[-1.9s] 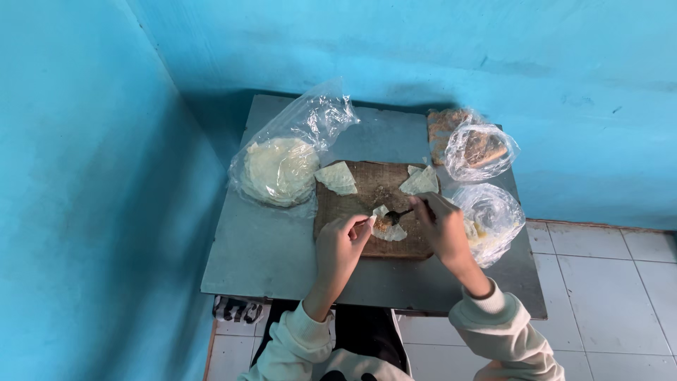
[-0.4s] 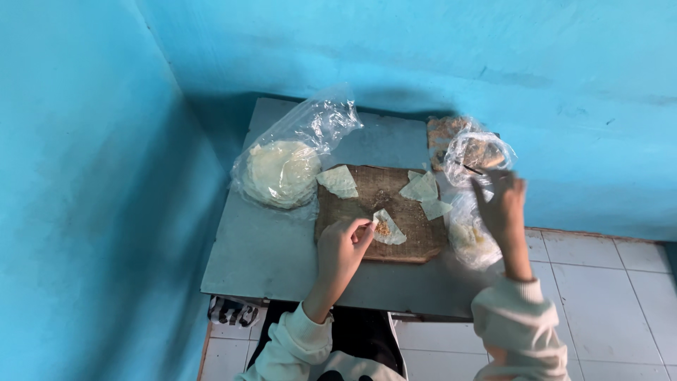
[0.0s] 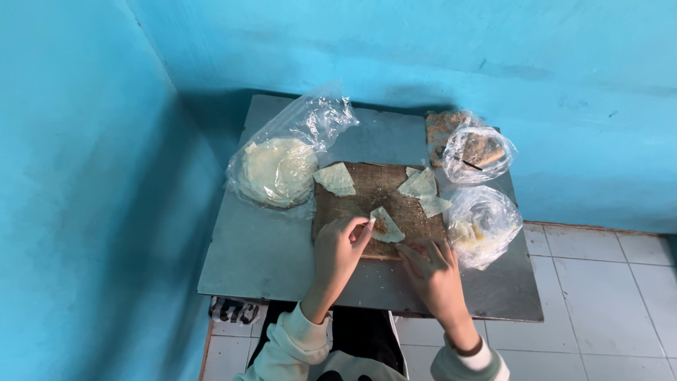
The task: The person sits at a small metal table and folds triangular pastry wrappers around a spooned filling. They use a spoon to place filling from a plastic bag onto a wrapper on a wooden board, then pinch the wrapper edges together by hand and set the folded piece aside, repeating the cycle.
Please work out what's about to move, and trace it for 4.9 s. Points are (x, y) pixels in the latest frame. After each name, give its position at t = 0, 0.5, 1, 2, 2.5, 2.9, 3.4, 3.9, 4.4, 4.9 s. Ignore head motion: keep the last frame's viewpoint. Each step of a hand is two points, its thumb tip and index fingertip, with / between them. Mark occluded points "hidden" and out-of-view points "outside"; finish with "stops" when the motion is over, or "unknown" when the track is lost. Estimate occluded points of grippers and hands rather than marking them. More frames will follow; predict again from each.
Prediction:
left hand: (372, 225)/(365, 225) (377, 231)/(371, 227) (373, 231)/(371, 225) (372, 244)/(366, 233) (370, 242)/(365, 231) (373, 228)/(371, 223) (368, 238)/(369, 229) (365, 235)/(372, 227) (373, 232)/(373, 225) (376, 228)/(375, 220)
right hand: (406, 258)/(401, 245) (404, 251)/(404, 237) (390, 241)/(387, 227) (395, 247)/(387, 231) (387, 233)/(390, 224) (388, 237)/(384, 226) (385, 239)/(384, 229) (388, 240)/(387, 228) (385, 237)/(386, 226) (389, 232)/(389, 221)

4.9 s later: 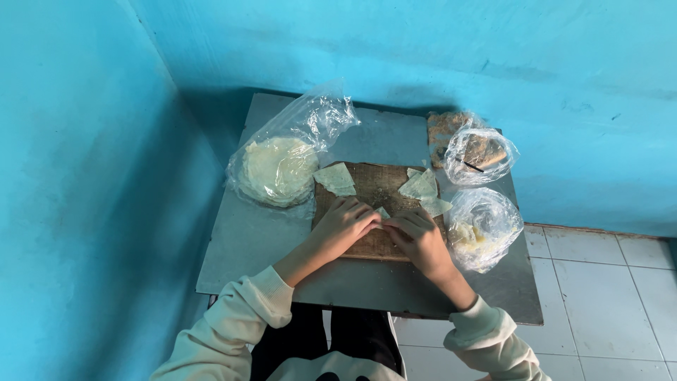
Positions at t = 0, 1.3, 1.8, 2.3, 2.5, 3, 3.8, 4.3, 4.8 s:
right hand: (389, 232)/(389, 221) (393, 233)/(393, 219) (396, 228)/(400, 211) (392, 213)/(388, 204) (397, 207)/(389, 200) (389, 246)/(387, 230) (385, 236)/(390, 226) (390, 236)/(388, 227) (387, 241)/(389, 229)

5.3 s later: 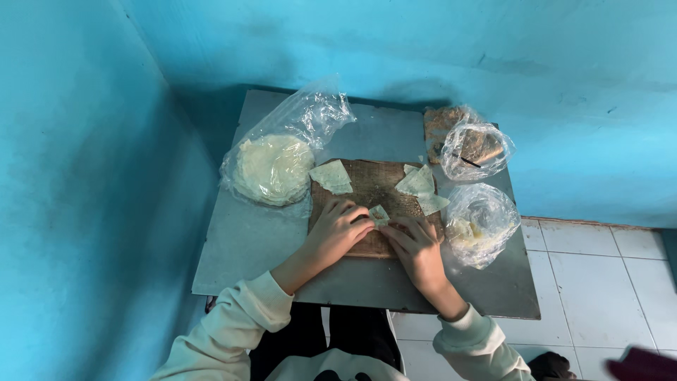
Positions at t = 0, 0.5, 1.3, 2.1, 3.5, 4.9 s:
left hand: (370, 232)/(370, 227) (370, 232)/(369, 226) (370, 228)/(371, 222) (366, 220)/(375, 215) (371, 224)/(372, 218) (376, 217)/(375, 212)

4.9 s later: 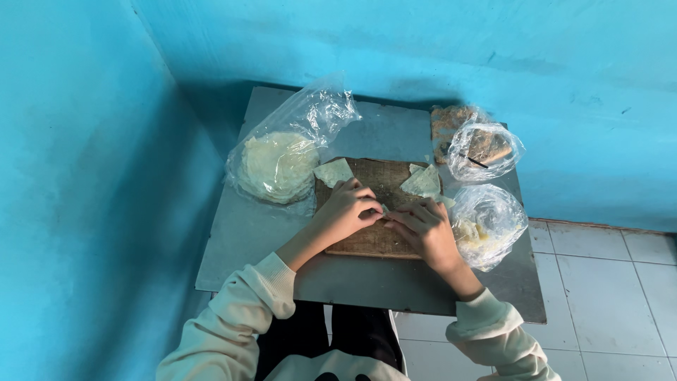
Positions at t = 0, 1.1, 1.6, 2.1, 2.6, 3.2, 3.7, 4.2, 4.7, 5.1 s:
right hand: (391, 227)/(392, 215) (391, 222)/(391, 210) (393, 218)/(391, 207) (393, 220)/(391, 209) (394, 214)/(392, 204) (395, 216)/(390, 204) (396, 213)/(392, 201) (394, 213)/(393, 202) (400, 205)/(396, 189) (393, 211)/(391, 199)

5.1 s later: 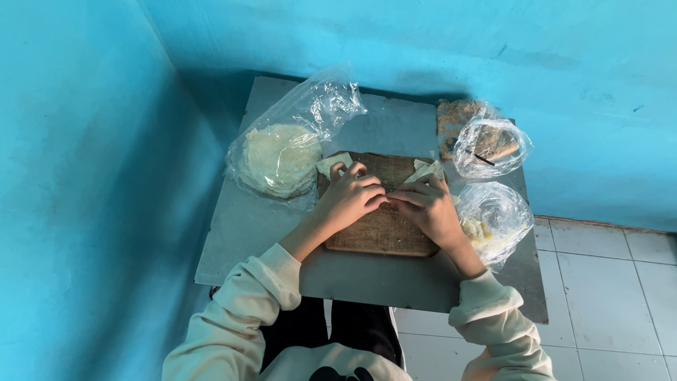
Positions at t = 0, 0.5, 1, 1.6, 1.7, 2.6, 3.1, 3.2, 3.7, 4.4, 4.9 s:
left hand: (386, 200)/(382, 193) (384, 197)/(381, 192) (384, 195)/(380, 189) (382, 194)/(379, 185) (387, 199)/(384, 187) (383, 207)/(381, 196) (382, 200)/(379, 191) (380, 202)/(378, 192) (380, 200)/(377, 191) (369, 188)/(365, 185) (353, 171)/(359, 159)
right hand: (396, 205)/(394, 193) (394, 201)/(394, 192) (391, 199)/(394, 190) (398, 195)/(396, 181) (393, 205)/(396, 180) (406, 288)/(408, 281) (405, 285)/(410, 279) (402, 284)/(406, 279) (398, 287)/(403, 282) (443, 290)/(452, 288) (412, 219)/(422, 215)

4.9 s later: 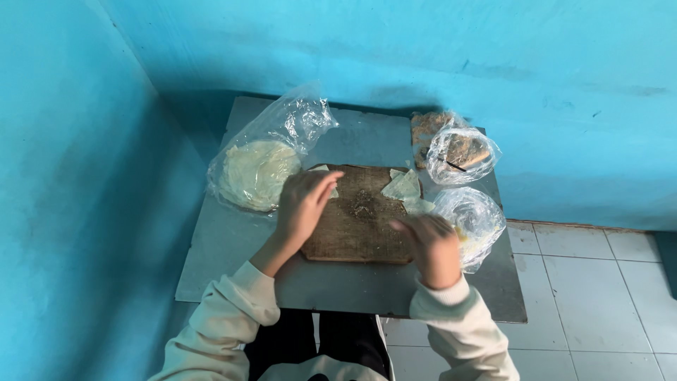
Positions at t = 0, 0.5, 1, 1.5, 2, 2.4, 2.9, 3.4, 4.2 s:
triangular pastry wrapper: (418, 207) (418, 207) (413, 208) (406, 213) (351, 223) (357, 208) (359, 218) (362, 199) (356, 196)
left hand: (336, 184)/(340, 172) (331, 193)/(326, 183) (329, 190)/(327, 185) (331, 189)/(328, 186) stops
right hand: (395, 227)/(404, 223) (424, 180)/(423, 172) (414, 202)/(422, 188) (417, 208)/(417, 203) (364, 223)/(356, 217) (381, 217)/(365, 207) (386, 229)/(369, 222) (394, 210)/(379, 204) (392, 209)/(370, 200)

